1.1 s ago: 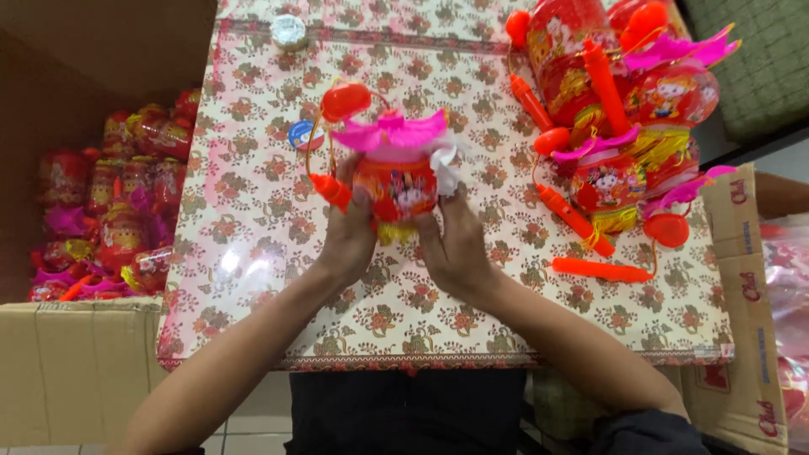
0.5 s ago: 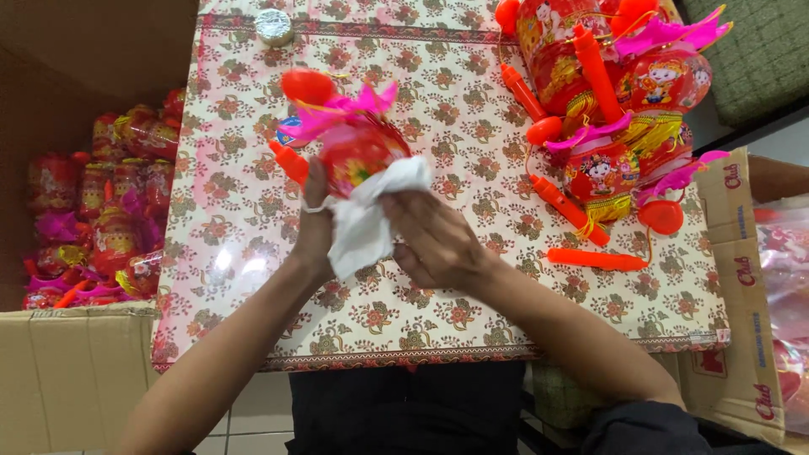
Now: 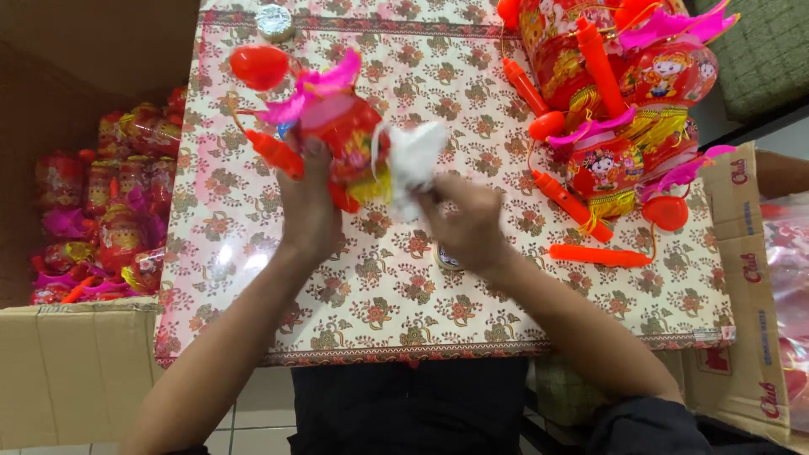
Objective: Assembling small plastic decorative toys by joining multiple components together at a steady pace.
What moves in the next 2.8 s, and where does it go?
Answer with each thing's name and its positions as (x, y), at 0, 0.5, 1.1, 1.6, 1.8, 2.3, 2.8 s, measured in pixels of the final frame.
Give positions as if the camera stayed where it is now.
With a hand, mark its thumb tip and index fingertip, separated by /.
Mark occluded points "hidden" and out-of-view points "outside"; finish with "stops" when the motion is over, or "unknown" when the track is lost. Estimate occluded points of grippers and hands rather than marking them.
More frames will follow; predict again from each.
red toy lantern with pink roof and orange handle: (341, 133) (245, 103) (335, 135) (366, 129) (427, 102) (523, 106) (534, 106)
white wiping cloth: (415, 162) (342, 231) (365, 233) stops
left hand: (309, 132)/(322, 112) (185, 98)/(231, 85) (290, 119)/(309, 116) (344, 104)/(358, 111) (419, 78)/(427, 93) (532, 75)/(520, 97) (531, 55)/(544, 98)
right hand: (411, 190)/(414, 193) (373, 245)/(354, 240) (445, 208)/(439, 175) (445, 256)/(448, 230) (441, 255)/(454, 233) (480, 195)/(499, 193) (521, 118)/(538, 94)

